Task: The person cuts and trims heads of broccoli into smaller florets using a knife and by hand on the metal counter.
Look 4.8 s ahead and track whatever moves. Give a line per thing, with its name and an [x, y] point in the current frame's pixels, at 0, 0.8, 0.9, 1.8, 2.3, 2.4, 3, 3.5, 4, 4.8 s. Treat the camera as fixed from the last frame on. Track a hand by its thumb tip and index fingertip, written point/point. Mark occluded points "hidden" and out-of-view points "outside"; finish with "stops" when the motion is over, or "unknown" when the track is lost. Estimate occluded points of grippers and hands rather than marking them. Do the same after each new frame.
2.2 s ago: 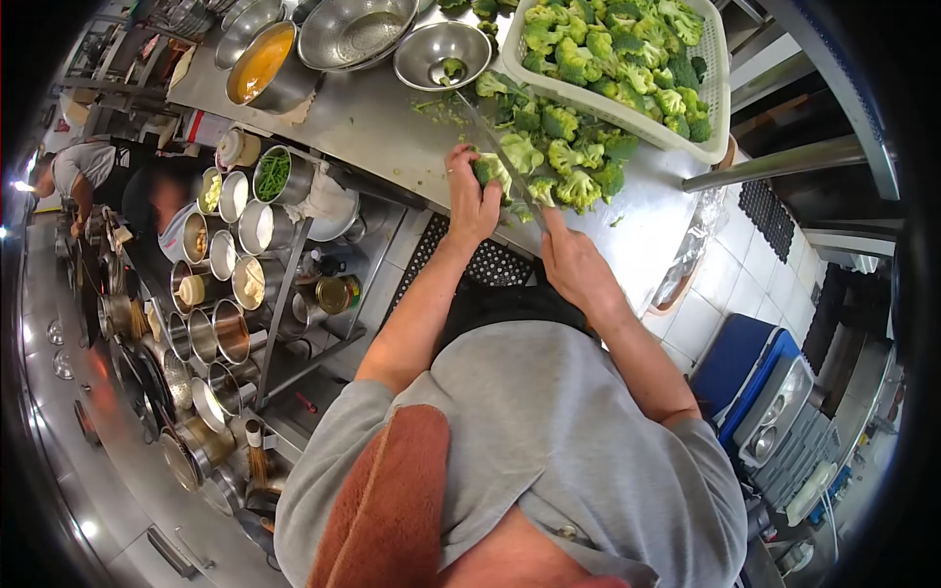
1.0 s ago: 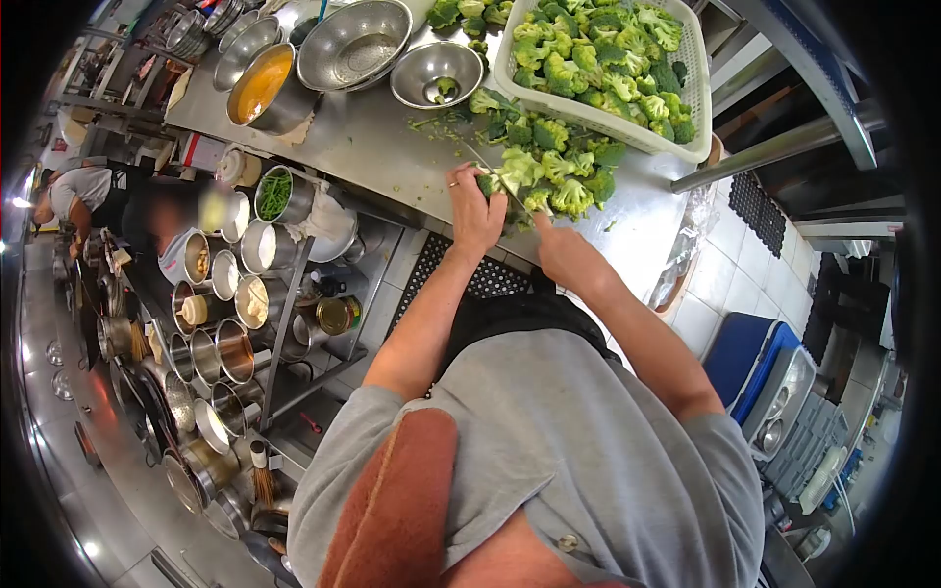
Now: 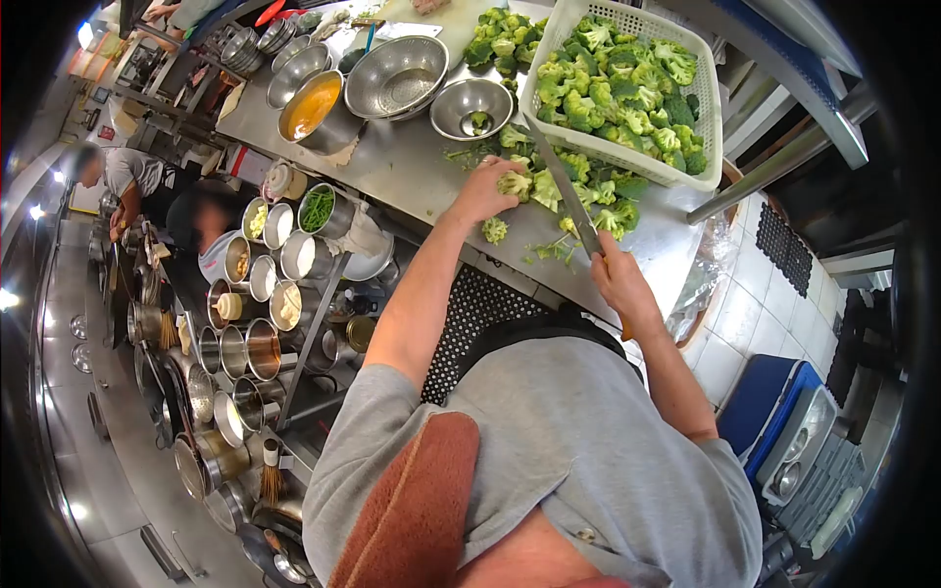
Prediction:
long knife with orange handle: [578, 219] [573, 225] [571, 225] [534, 257] [512, 234] [511, 228] [556, 229] [562, 235] [528, 225] [521, 229]
broccoli piece with pale stalk: [515, 184] [500, 218] [506, 204] [491, 220] [486, 224] [485, 225] [488, 208] [504, 219] [493, 210] [495, 212]
left hand: [512, 198]/[519, 167] [498, 240]/[490, 219] [509, 223]/[497, 206] [499, 235]/[486, 216] [497, 236]/[485, 217] [495, 235]/[483, 215] [493, 232]/[487, 214] [508, 232]/[499, 203] [497, 216]/[487, 199] [499, 223]/[490, 206]
right hand: [596, 256]/[598, 239] [589, 265]/[590, 249] [585, 263]/[586, 246] [568, 297]/[561, 275] [531, 259]/[527, 240] [534, 253]/[529, 237] [575, 260]/[574, 243] [581, 270]/[580, 251] [548, 250]/[545, 234] [547, 258]/[542, 240]

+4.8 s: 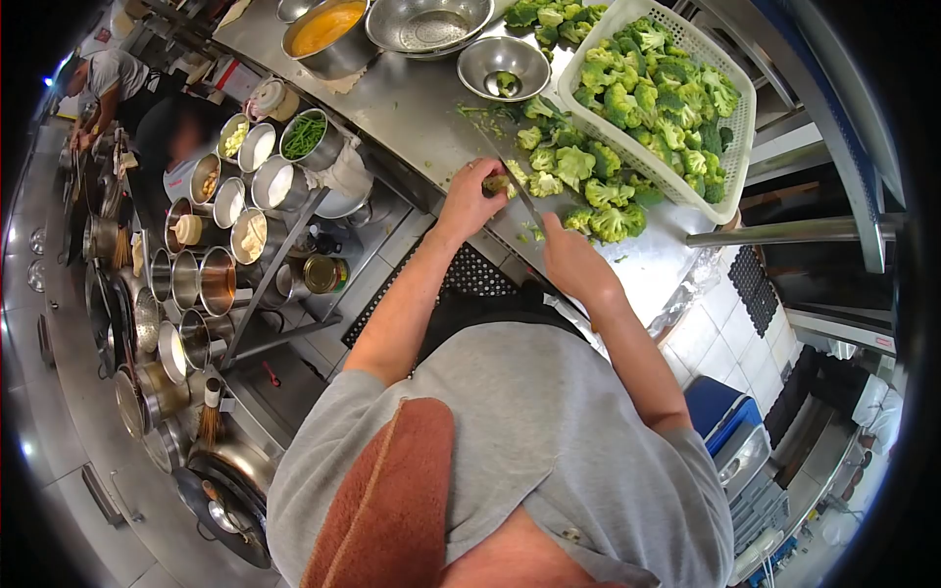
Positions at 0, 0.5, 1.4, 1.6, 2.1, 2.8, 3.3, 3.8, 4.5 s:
long knife with orange handle: [528, 206] [528, 203] [614, 222] [649, 245] [648, 252] [623, 225] [584, 198] [593, 196] [666, 234]
broccoli piece with pale stalk: [503, 181] [497, 183] [520, 162] [541, 124] hidden hidden hidden hidden hidden
pale green broccoli floret: [544, 184] [544, 184] [544, 184] [544, 184] [549, 187] [560, 182] [571, 212] [573, 209] [601, 158]
left hand: [504, 194]/[500, 173] [506, 191]/[498, 177] [525, 177]/[520, 148] [560, 138]/[541, 108] [557, 202]/[563, 173] [582, 208]/[567, 184] [595, 246]/[596, 221] [592, 242]/[589, 226] [602, 170]/[627, 138]
right hand: [548, 243]/[547, 223] [544, 230]/[544, 216] [618, 257]/[612, 237] [648, 277]/[642, 260] [648, 287]/[644, 274] [617, 268]/[626, 240] [605, 252]/[617, 206] [613, 254]/[623, 207] [674, 268]/[662, 245]

